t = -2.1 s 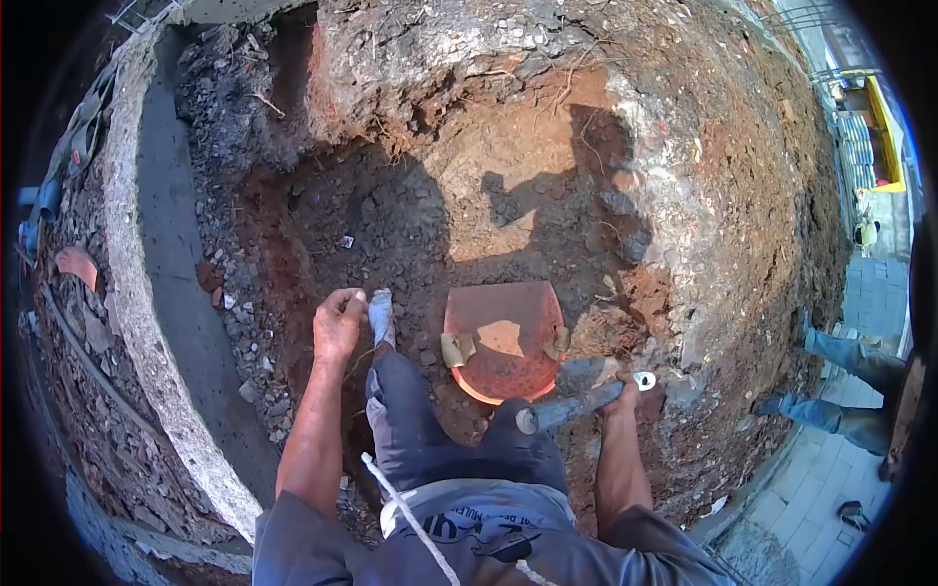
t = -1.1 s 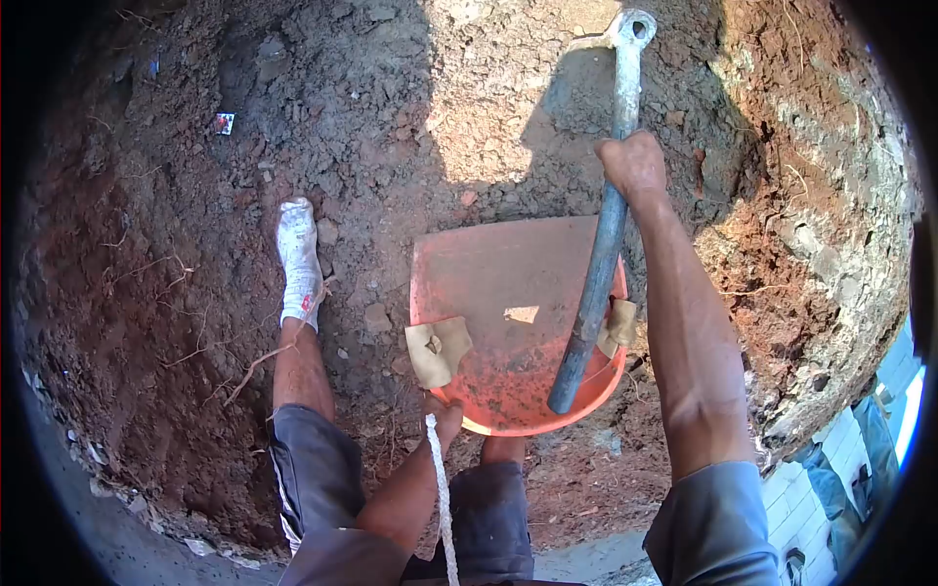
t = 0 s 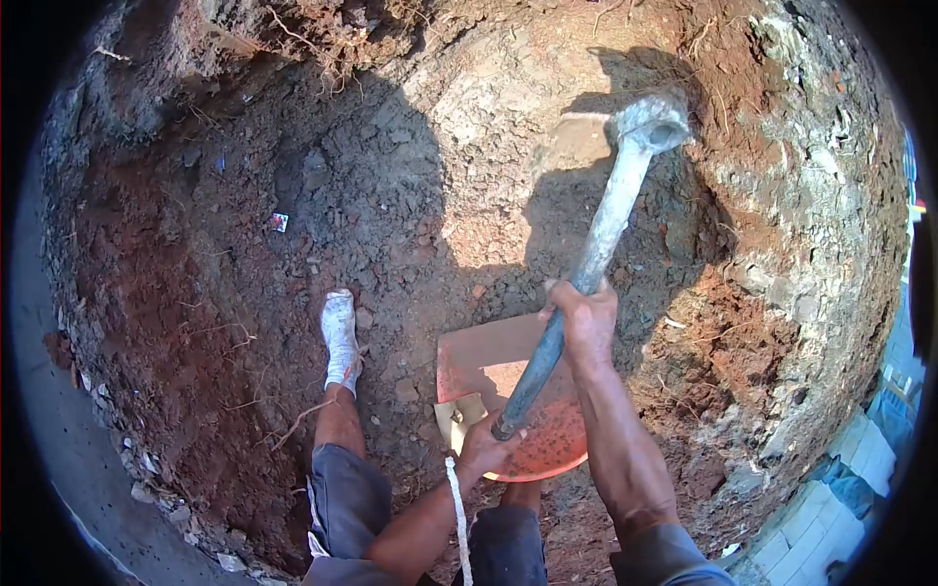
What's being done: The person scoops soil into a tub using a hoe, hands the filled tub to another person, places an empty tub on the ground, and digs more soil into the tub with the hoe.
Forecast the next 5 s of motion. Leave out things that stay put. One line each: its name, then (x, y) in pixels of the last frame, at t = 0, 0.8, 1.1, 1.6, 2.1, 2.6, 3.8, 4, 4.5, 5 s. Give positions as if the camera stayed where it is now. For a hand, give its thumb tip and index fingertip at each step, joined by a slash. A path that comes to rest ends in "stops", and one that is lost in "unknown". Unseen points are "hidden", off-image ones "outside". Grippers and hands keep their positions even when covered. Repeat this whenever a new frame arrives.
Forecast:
hoe with blue-grey handle: (592, 267) (505, 218) (486, 241) (561, 346) (740, 252) (485, 302) (701, 260) (620, 127) (477, 269) (489, 331)
left hand: (528, 435)/(521, 420) (472, 349)/(458, 362) (452, 377)/(435, 382) (497, 487)/(482, 478) (599, 419)/(588, 396) (495, 428)/(490, 431) (568, 410)/(558, 393) (559, 277)/(544, 270) (457, 388)/(449, 396) (473, 461)/(453, 457)
right hand: (554, 282)/(564, 281) (502, 187)/(503, 195) (485, 206)/(487, 214) (535, 360)/(538, 364) (705, 258)/(708, 265) (481, 274)/(484, 277) (657, 275)/(662, 283) (624, 52)/(627, 67) (476, 234)/(476, 237) (477, 310)/(480, 314)

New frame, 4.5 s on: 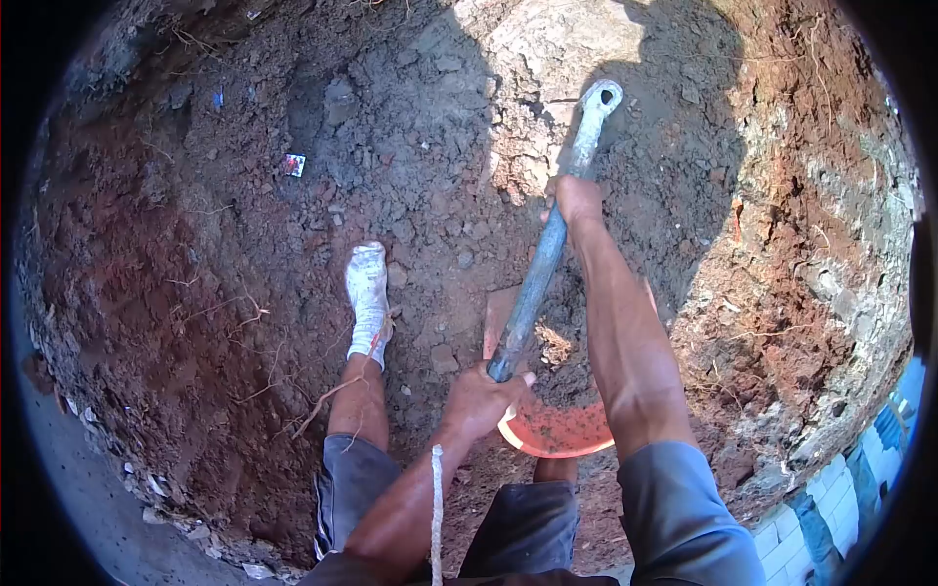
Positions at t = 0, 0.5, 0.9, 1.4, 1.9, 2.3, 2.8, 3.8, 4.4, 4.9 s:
hoe with blue-grey handle: (555, 231) (559, 305) (589, 432) (639, 70) (512, 269) (571, 407) (836, 236) (534, 290) (577, 450) (704, 68)
left hand: (526, 377)/(512, 383) (530, 453)/(505, 445) (520, 539)/(506, 531) (565, 232)/(531, 235) (508, 429)/(476, 418) (512, 516)/(494, 502) (653, 350)/(640, 334) (512, 446)/(492, 458) (496, 535)/(485, 529) (576, 211)/(550, 194)
right hand: (552, 188)/(551, 191) (546, 278)/(548, 283) (569, 456)/(574, 455) (646, 11)/(643, 12) (499, 223)/(499, 227) (550, 421)/(557, 418) (860, 192)/(850, 202) (523, 249)/(522, 253) (556, 472)/(568, 462) (721, 8)/(720, 15)

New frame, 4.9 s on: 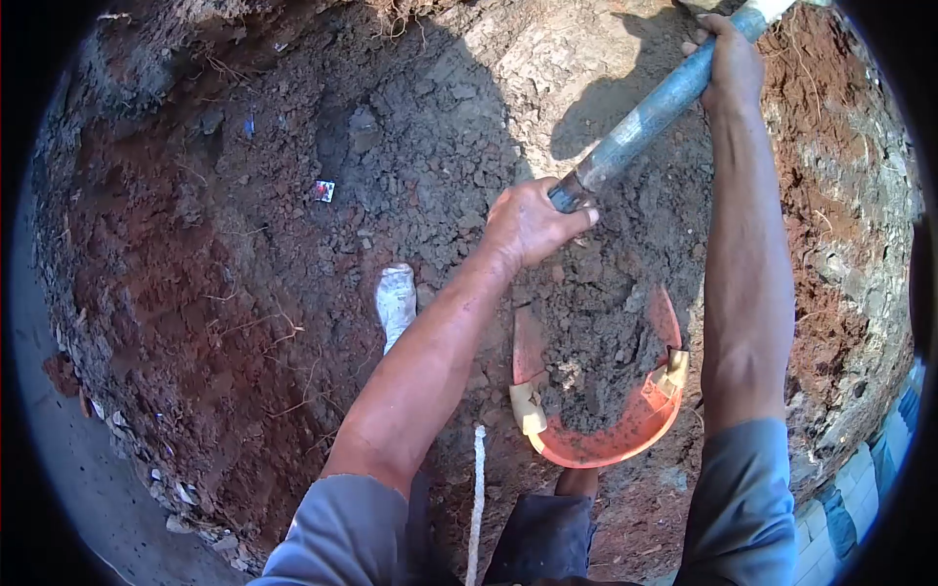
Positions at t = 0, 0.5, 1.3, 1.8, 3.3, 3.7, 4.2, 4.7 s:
hoe with blue-grey handle: (692, 76) (497, 276) (668, 404) (787, 369) (646, 364) (616, 466) (806, 391) (587, 152)
left hand: (592, 219)/(567, 206) (476, 430)/(452, 428) (545, 510)/(531, 489) (633, 442)/(624, 422) (609, 534)/(598, 499) (483, 481)/(477, 472) (627, 467)/(619, 441) (555, 296)/(536, 302)
right hand: (702, 17)/(702, 23) (492, 230)/(493, 234) (655, 408)/(662, 406) (808, 345)/(807, 345) (640, 322)/(643, 324) (604, 473)/(608, 468) (803, 411)/(804, 405) (589, 104)/(589, 109)

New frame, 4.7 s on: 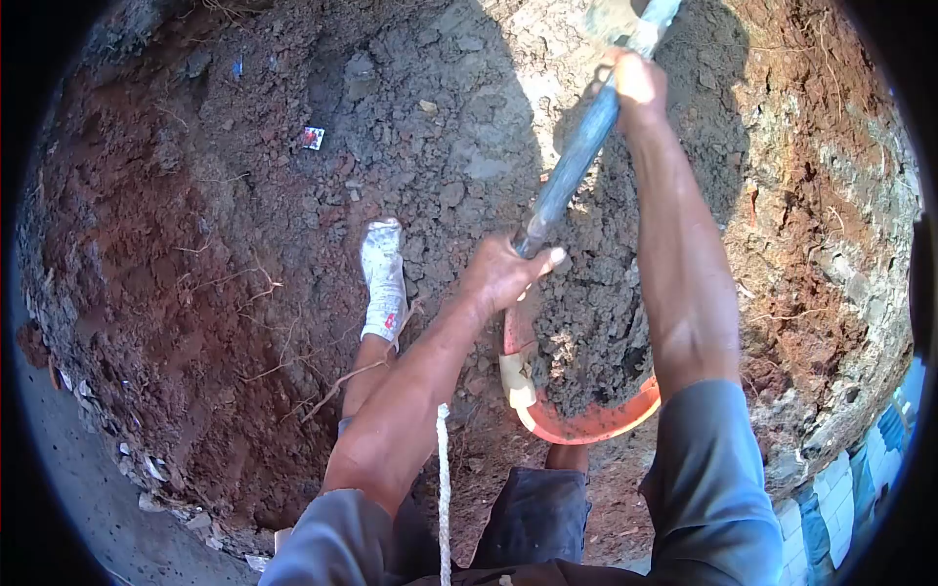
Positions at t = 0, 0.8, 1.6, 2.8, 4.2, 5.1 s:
hoe with blue-grey handle: (604, 110) (536, 267) (591, 426) (576, 47) (598, 423) (763, 184)
left hand: (559, 259)/(536, 265) (539, 414)/(492, 397) (446, 426)/(440, 414) (496, 208)/(471, 202) (463, 460)/(452, 442) (654, 288)/(640, 276)
right hand: (608, 63)/(607, 68) (524, 219)/(523, 220) (575, 431)/(587, 422) outside (581, 426)/(591, 420) (786, 144)/(776, 146)

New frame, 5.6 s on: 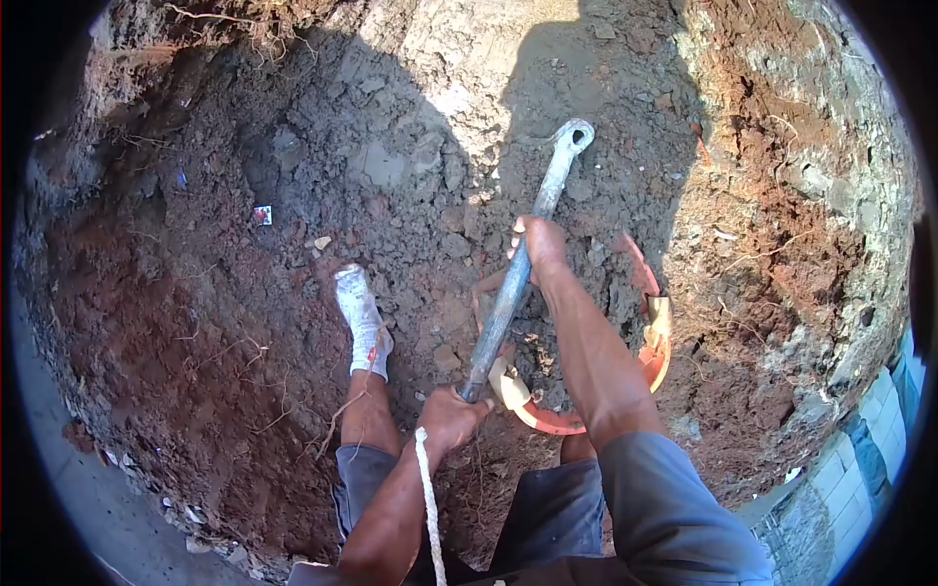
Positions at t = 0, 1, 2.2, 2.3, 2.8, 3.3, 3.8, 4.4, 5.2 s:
hoe with blue-grey handle: (522, 264) (726, 428) (462, 299) (469, 309) (653, 446) (640, 463) (646, 468) (492, 136) (510, 347)
left hand: (491, 403)/(474, 413) (550, 453)/(546, 443) (447, 435)/(413, 435) (458, 441)/(422, 434) (590, 575)/(550, 541) (469, 450)/(469, 439) (481, 501)/(475, 484) (455, 285)/(438, 287) (504, 489)/(471, 475)
right hand: (516, 218)/(517, 224) (688, 416)/(697, 399) (466, 252)/(469, 255) (470, 252)/(473, 256) (611, 317)/(607, 321) (599, 453)/(613, 437) (608, 460)/(617, 448) (486, 88)/(491, 91) (508, 263)/(508, 269)

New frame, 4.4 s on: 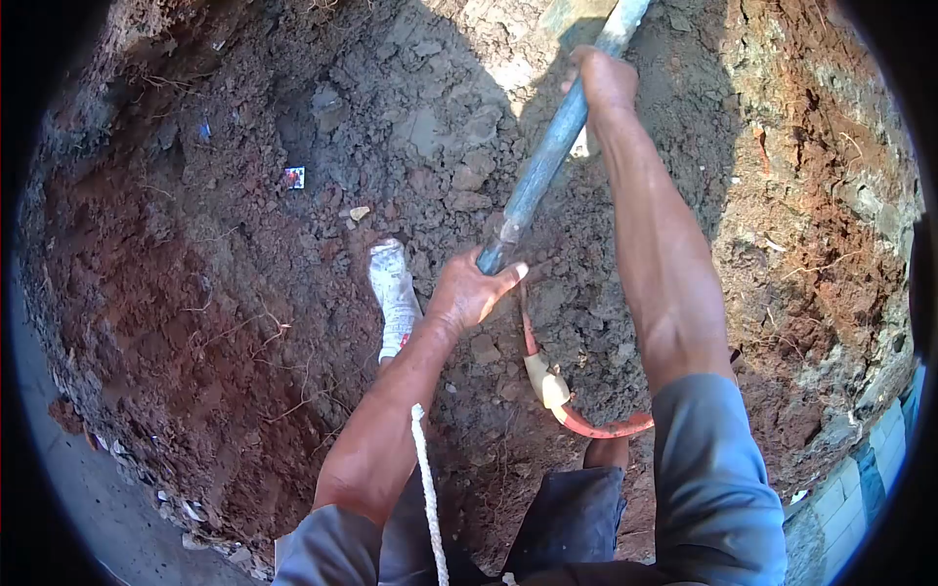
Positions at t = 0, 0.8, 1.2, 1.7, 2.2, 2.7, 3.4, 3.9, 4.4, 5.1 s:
hoe with blue-grey handle: (573, 110) (569, 300) (692, 366) (711, 463) (616, 500) (610, 476) (627, 463) stops
left hand: (520, 269)/(497, 270) (562, 501)/(523, 484) (537, 477)/(528, 447) (588, 471)/(598, 455) (672, 576)/(650, 561) (606, 442)/(587, 437) (544, 412)/(523, 409) (549, 374)/(532, 374) (550, 375)/(547, 375) (557, 378)/(551, 372)
right hand: (572, 57)/(574, 63) (578, 251)/(577, 258) (711, 400)/(715, 397) (767, 499)/(771, 488) (712, 494)/(706, 497) (649, 502)/(650, 503) (669, 484)/(681, 471) (717, 312)/(719, 297) (697, 318)/(699, 296) (690, 326)/(693, 313)

